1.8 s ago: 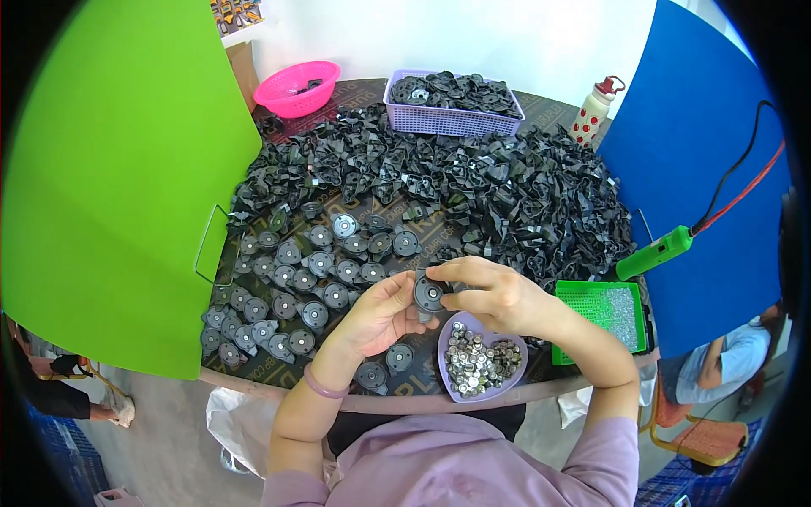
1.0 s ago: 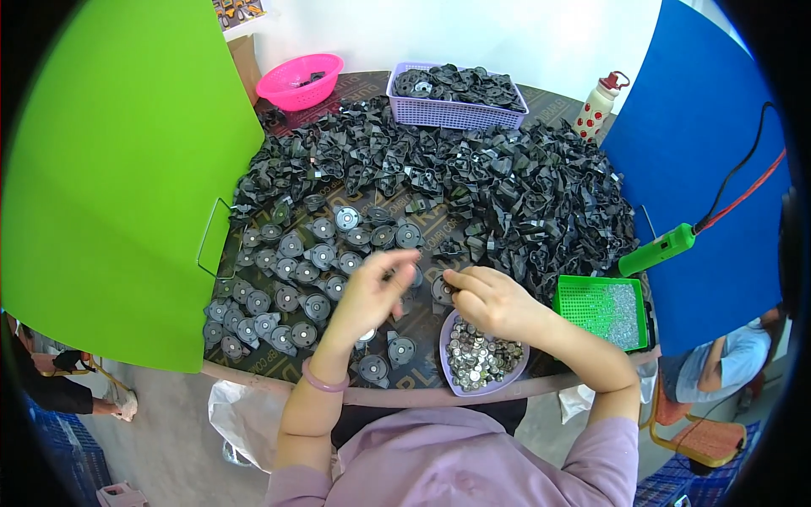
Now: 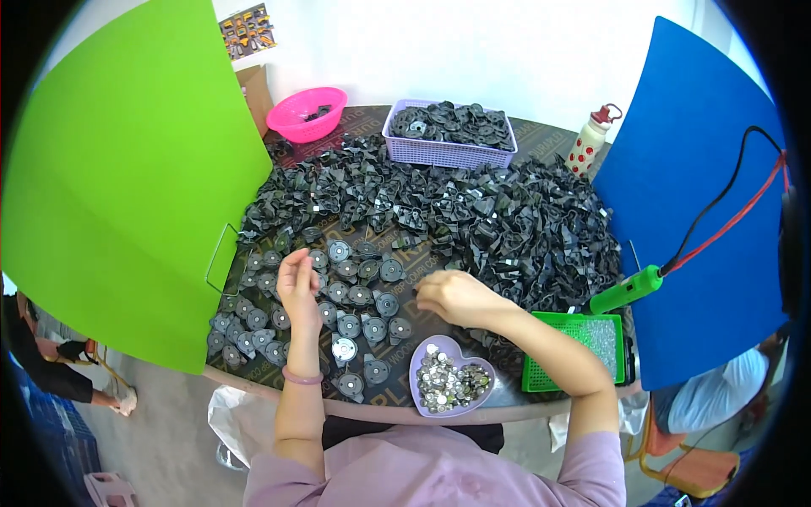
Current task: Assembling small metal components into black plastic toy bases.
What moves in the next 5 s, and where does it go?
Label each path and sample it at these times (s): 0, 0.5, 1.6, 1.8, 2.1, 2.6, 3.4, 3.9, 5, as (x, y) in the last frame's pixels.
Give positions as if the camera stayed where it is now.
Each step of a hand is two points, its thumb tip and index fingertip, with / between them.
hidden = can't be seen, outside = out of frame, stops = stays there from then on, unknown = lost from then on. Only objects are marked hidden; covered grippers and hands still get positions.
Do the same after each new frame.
purple heart-shaped bowl: (450, 379) (450, 379) (450, 379) (450, 379) (450, 379) (450, 379) (450, 379) (443, 372) (442, 340)
black plastic toy base: hidden hidden hidden hidden hidden (354, 215) (392, 298) (395, 301) (402, 307)
left hand: (309, 259)/(307, 251) (303, 266)/(302, 260) (295, 278)/(296, 271) (299, 276)/(300, 271) (296, 274)/(296, 267) (275, 265)/(271, 257) (392, 291)/(399, 273) (395, 280)/(404, 268) (399, 309)/(410, 285)
right hand: (423, 307)/(427, 301) (407, 222)/(401, 210) (364, 226)/(367, 218) (366, 213)/(368, 207) (380, 215)/(377, 208) (365, 215)/(361, 207) (392, 320)/(398, 292) (448, 373)/(448, 368) (459, 320)/(458, 316)

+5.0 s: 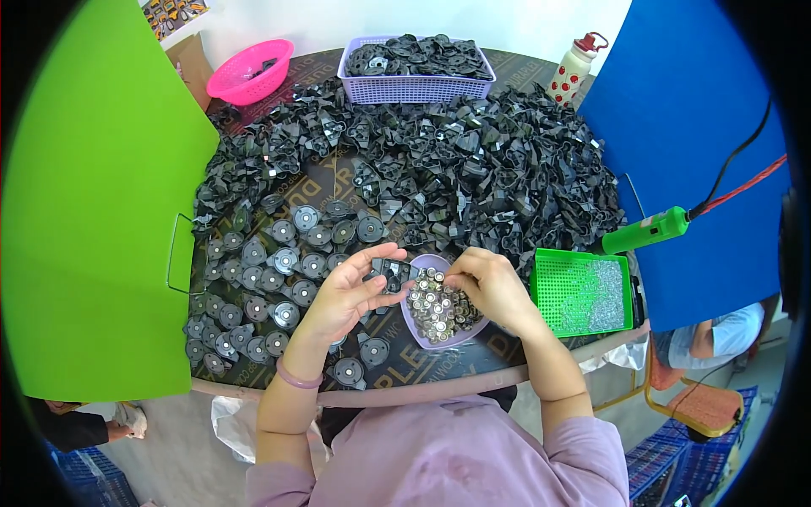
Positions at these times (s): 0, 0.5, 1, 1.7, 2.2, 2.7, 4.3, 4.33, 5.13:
black plastic toy base: (390, 274) (387, 271) (390, 272) (411, 287) (411, 284) (414, 284) (415, 287) (418, 286) (302, 195)
round black plastic cover: hidden hidden hidden (445, 275) (446, 277) (476, 268) (414, 279) (415, 279) (302, 194)
left hand: (387, 277)/(395, 245) (381, 273)/(390, 241) (381, 274)/(387, 243) (407, 288)/(418, 265) (395, 282)/(411, 258) (396, 280)/(410, 259) (411, 292)/(410, 253) (410, 292)/(399, 246) (270, 247)/(256, 232)
right hand: (457, 278)/(455, 273) (469, 300)/(467, 293) (449, 285)/(450, 280) (420, 284)/(426, 270) (449, 272)/(455, 259) (469, 247)/(462, 247) (421, 286)/(418, 262) (420, 286)/(420, 264) (318, 173)/(330, 166)

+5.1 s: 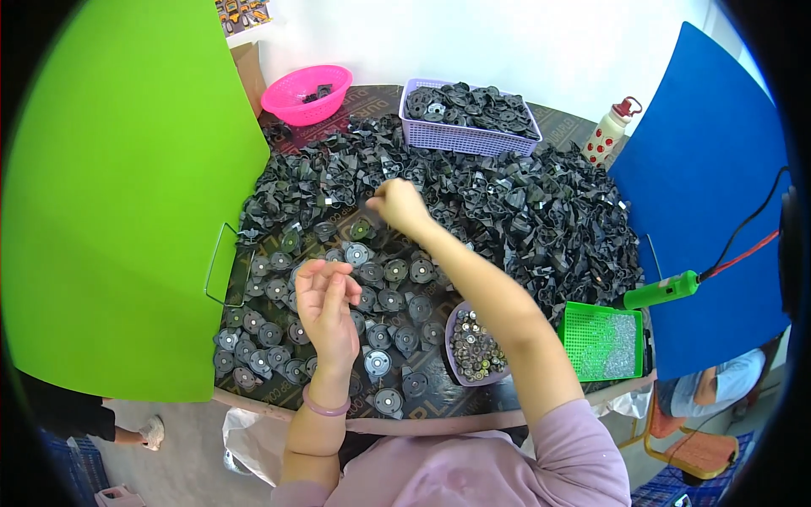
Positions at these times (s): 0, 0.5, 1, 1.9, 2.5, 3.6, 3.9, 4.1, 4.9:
black plastic toy base: hidden hidden hidden hidden (418, 286) (445, 310) (452, 318) stops
round black plastic cover: hidden hidden hidden hidden (443, 261) (504, 291) hidden hidden hidden
left hand: (333, 276)/(320, 259) (306, 275)/(298, 270) (306, 272)/(298, 268) (352, 266)/(338, 247) (399, 281)/(407, 253) (412, 308)/(436, 288) (422, 314)/(448, 298) (428, 312)/(452, 300) (422, 310)/(446, 298)
right hand: (370, 207)/(381, 202) (380, 240)/(384, 225) (389, 239)/(390, 232) (399, 223)/(396, 223) (418, 265)/(423, 265) (503, 286)/(474, 272) (478, 328)/(468, 323) (477, 328)/(472, 323) (467, 327)/(467, 316)

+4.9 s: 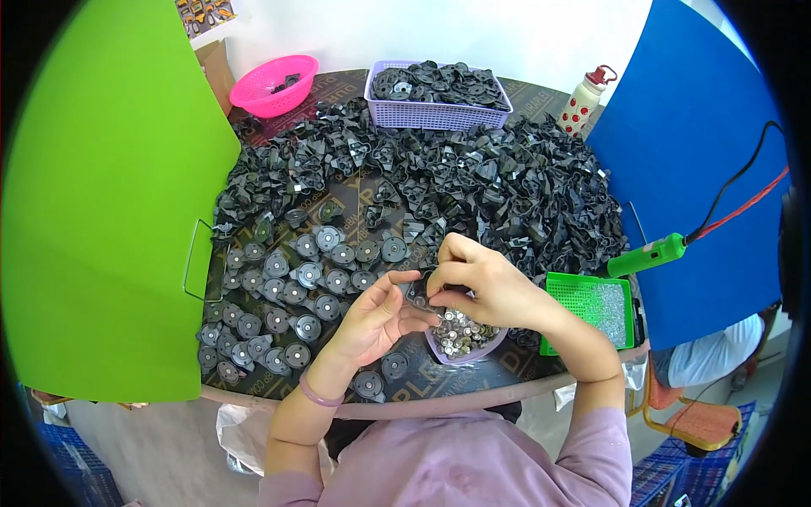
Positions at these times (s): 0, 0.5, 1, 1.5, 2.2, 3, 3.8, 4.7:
black plastic toy base: (422, 294) (417, 285) (417, 286) (418, 288) (419, 286) (420, 282) (415, 281) (352, 222)
round black plastic cover: hidden hidden (451, 270) (455, 275) (513, 264) (421, 278) (416, 277) (353, 219)
right hand: (438, 302)/(437, 290) (436, 293)/(432, 285) (425, 283)/(424, 272) (428, 286)/(425, 276) (492, 251)/(489, 240) (433, 261)/(444, 269) (428, 264)/(441, 270) (358, 222)/(358, 211)

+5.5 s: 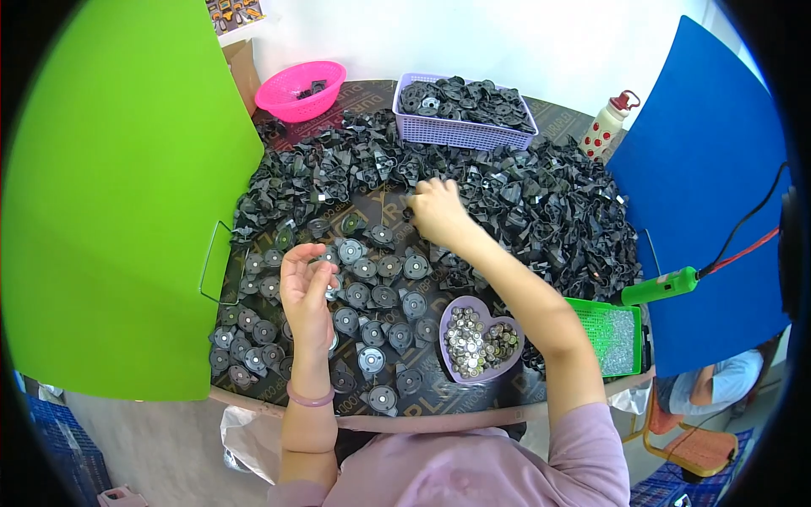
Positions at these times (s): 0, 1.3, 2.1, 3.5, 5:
black plastic toy base: hidden hidden hidden (512, 275) (390, 285)
left hand: (327, 264)/(313, 245) (328, 266)/(314, 248) (354, 259)/(350, 246) (499, 259)/(490, 232) (413, 284)/(409, 254)
right hand: (418, 217)/(418, 210) (421, 191)/(418, 188) (421, 176)/(416, 166) (520, 287)/(531, 275) (449, 270)/(443, 266)

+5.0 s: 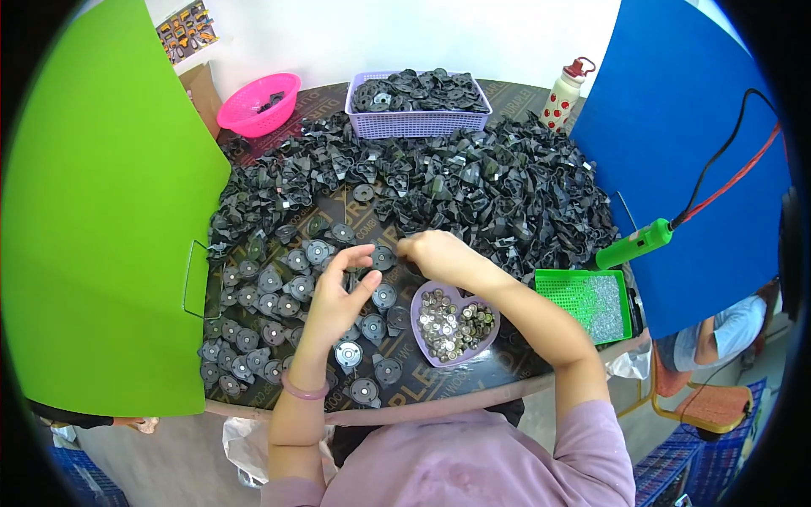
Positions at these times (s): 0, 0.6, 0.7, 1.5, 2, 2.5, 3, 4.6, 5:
black plastic toy base: hidden (406, 287) (412, 293) (407, 290) (391, 276) (416, 292) (431, 312) (381, 209) (369, 231)
black plastic toy base: (355, 279) (394, 317) (399, 322) (401, 321) (387, 310) (405, 325) hidden (309, 279) (312, 284)
round black plastic cover: hidden hidden hidden hidden hidden (456, 284) (431, 307) (381, 207) (370, 228)
small round metal insert: hidden hidden hidden (414, 292) (391, 274) (417, 292) hidden hidden hidden
left hand: (377, 275)/(369, 247) (378, 273)/(419, 274) (383, 276)/(424, 283) (383, 275)/(422, 290) (361, 268)/(399, 253) (388, 280)/(421, 275) (406, 298)/(435, 303) (287, 244)/(279, 227) (294, 252)/(291, 235)
right hand: (414, 258)/(408, 254) (443, 271)/(448, 268) (438, 284)/(436, 277) (426, 295)/(420, 280) (413, 325)/(404, 307) (463, 272)/(448, 258) (433, 287)/(435, 284) (384, 209)/(387, 194) (371, 226)/(374, 208)

